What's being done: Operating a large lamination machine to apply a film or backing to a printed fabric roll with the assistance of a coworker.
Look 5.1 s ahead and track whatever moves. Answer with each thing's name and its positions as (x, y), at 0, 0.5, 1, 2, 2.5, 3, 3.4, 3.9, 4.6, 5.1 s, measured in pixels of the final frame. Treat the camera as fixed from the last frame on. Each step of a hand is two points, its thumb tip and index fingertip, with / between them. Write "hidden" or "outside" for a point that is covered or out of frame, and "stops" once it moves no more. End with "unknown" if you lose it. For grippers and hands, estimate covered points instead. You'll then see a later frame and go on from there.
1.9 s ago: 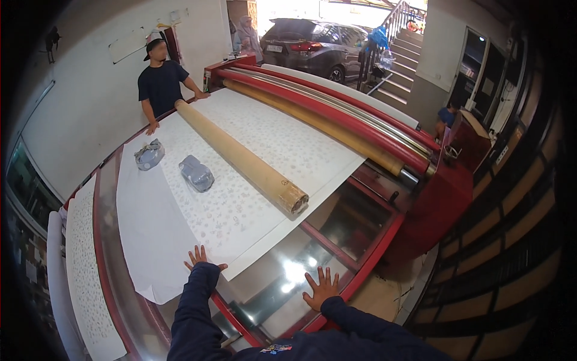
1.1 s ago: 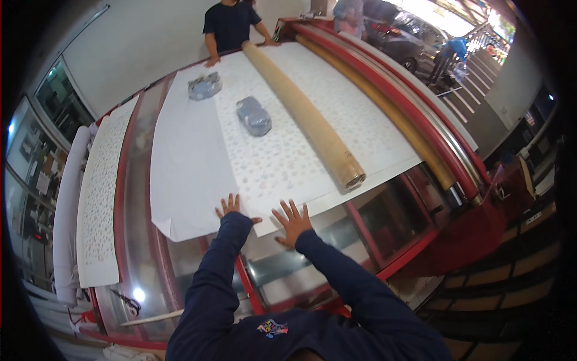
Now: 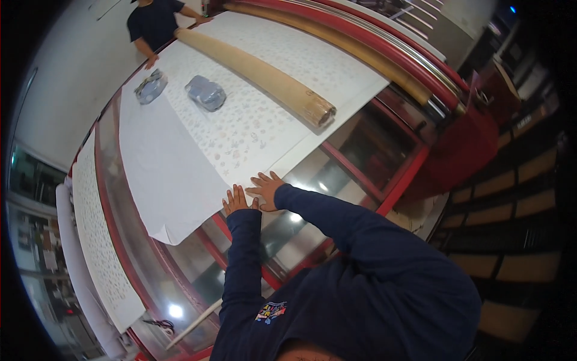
left hand: (255, 202)/(238, 187) (252, 206)/(231, 194) (245, 213)/(229, 198) (247, 210)/(234, 193) (239, 212)/(231, 193) (244, 212)/(229, 193) (245, 213)/(229, 194) (243, 215)/(228, 195) (238, 217)/(232, 195) (250, 212)/(240, 190)
right hand: (263, 209)/(249, 192) (366, 194)/(368, 178) (366, 200)/(367, 183) (369, 197)/(370, 181) (380, 227)/(387, 222) (273, 222)/(265, 211) (260, 219)/(255, 210) (273, 240)/(271, 234) (367, 246)/(367, 243) (396, 259)/(396, 260)

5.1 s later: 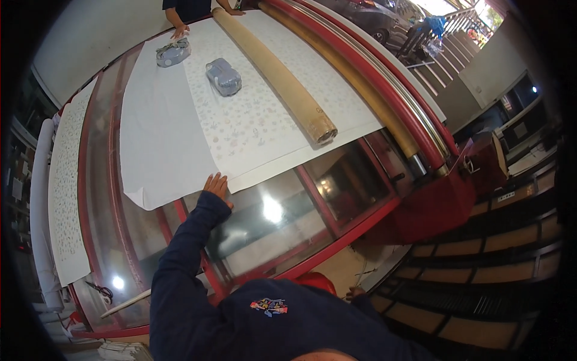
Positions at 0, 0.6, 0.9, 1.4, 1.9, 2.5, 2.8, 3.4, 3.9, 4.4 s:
left hand: (228, 205)/(224, 182) (238, 184)/(229, 177) (232, 181)/(228, 181) (231, 180)/(229, 179) (232, 180)/(228, 180) (233, 179)/(230, 177) (234, 179)/(230, 176) (237, 180)/(234, 177) stops
right hand: (352, 288)/(352, 288) (367, 260)/(365, 259) (364, 262)/(365, 264) (360, 258)/(358, 260) (362, 270)/(362, 272) (360, 268)/(360, 269) (361, 267)/(360, 269) (356, 276)/(355, 276) stops

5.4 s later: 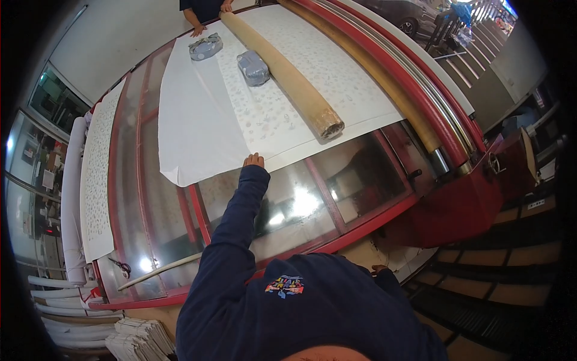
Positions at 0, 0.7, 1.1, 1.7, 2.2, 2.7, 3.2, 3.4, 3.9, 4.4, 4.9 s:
long brown cardboard tube: (283, 70) (276, 65) (270, 70) (275, 75) stops
left hand: (261, 165)/(259, 160) (264, 174)/(260, 163) (265, 175)/(262, 164) (266, 174)/(263, 162) (207, 152)/(191, 143) (207, 169)/(183, 158) unknown
right hand: (370, 266)/(369, 268) (320, 128)/(336, 109) (303, 143)/(309, 118) (279, 143)/(277, 127) (255, 163)/(253, 147) (249, 172)/(248, 154) (265, 202)/(266, 182) (285, 222)/(285, 204) (276, 188)/(281, 171) (257, 180)/(265, 157) (261, 183)/(265, 162)

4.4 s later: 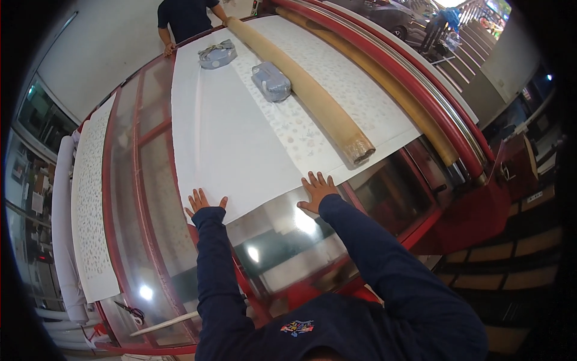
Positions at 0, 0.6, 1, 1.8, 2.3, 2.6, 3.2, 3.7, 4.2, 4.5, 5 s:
long brown cardboard tube: (303, 84) (303, 84) (303, 84) (303, 81) (305, 77) (307, 76) (308, 75) (321, 68) (392, 36) (394, 45) (375, 42)
left hand: (226, 200)/(198, 189) (312, 181)/(309, 170) (307, 195)/(297, 177) (313, 198)/(297, 180) unknown
right hand: (299, 205)/(304, 178) (301, 207)/(302, 183) (338, 179)/(348, 156) (343, 162)/(363, 140) (346, 159)/(363, 139) (349, 157)/(367, 138) (346, 161)/(363, 140) (363, 148)/(380, 126) (431, 91)/(441, 72) (432, 99)/(438, 83) (407, 91)/(418, 82)

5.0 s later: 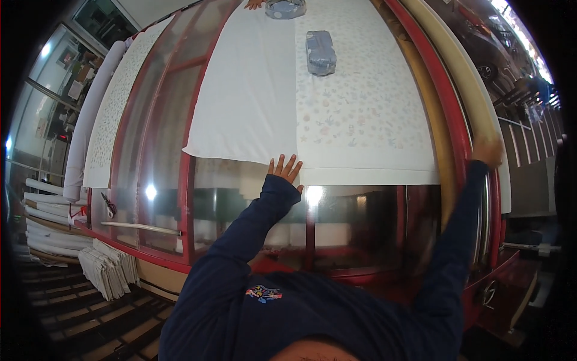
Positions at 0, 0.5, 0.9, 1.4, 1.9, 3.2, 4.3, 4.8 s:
grey tape-wrapped oblong weight: (320, 52) (320, 52) (320, 52) (320, 52) (329, 50) (314, 55) (305, 57) (305, 57)
left hand: (297, 188)/(296, 163) (300, 168)/(302, 160) (250, 80)/(239, 73) (240, 86)/(226, 79) (239, 88)/(224, 81) unknown
right hand: (469, 132)/(486, 130) (301, 155)/(310, 134) (300, 163)/(309, 138) (289, 168)/(297, 143) (325, 55)/(347, 34) (309, 63)/(328, 43) unknown

